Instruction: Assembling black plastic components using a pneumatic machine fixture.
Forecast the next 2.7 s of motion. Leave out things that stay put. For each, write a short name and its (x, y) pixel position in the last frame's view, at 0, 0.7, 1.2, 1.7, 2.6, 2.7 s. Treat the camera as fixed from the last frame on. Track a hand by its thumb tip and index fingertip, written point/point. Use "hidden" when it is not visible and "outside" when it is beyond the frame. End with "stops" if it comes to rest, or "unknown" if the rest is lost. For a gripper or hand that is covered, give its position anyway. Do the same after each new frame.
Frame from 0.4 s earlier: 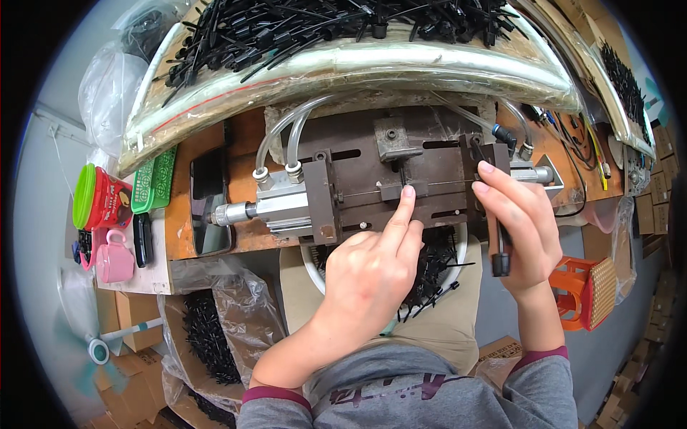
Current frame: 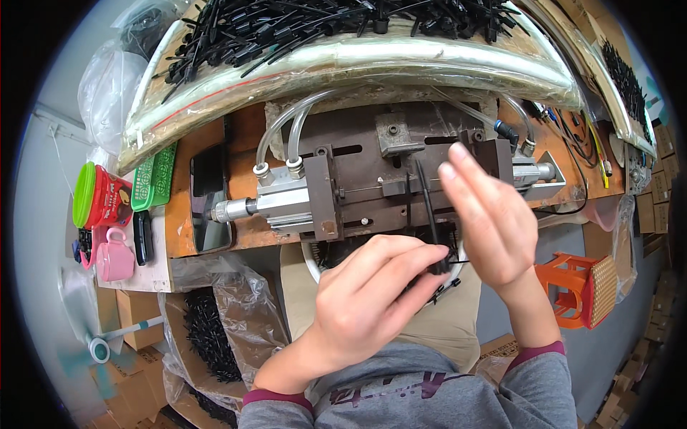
black plastic stem with cap: (432, 217) (409, 199) (407, 180) hidden hidden hidden
black plastic stem with cap: hidden hidden hidden (300, 147) (405, 176) (405, 175)
left hand: (428, 274)/(436, 246) (367, 132)/(370, 104) (308, 23)/(299, 17) (334, 200)/(301, 170) (411, 244)/(409, 226) (412, 244)/(409, 226)
right hand: (458, 202)/(452, 170) (439, 253)/(446, 232) (419, 245)/(419, 230) (313, 28)/(270, 18) outside outside

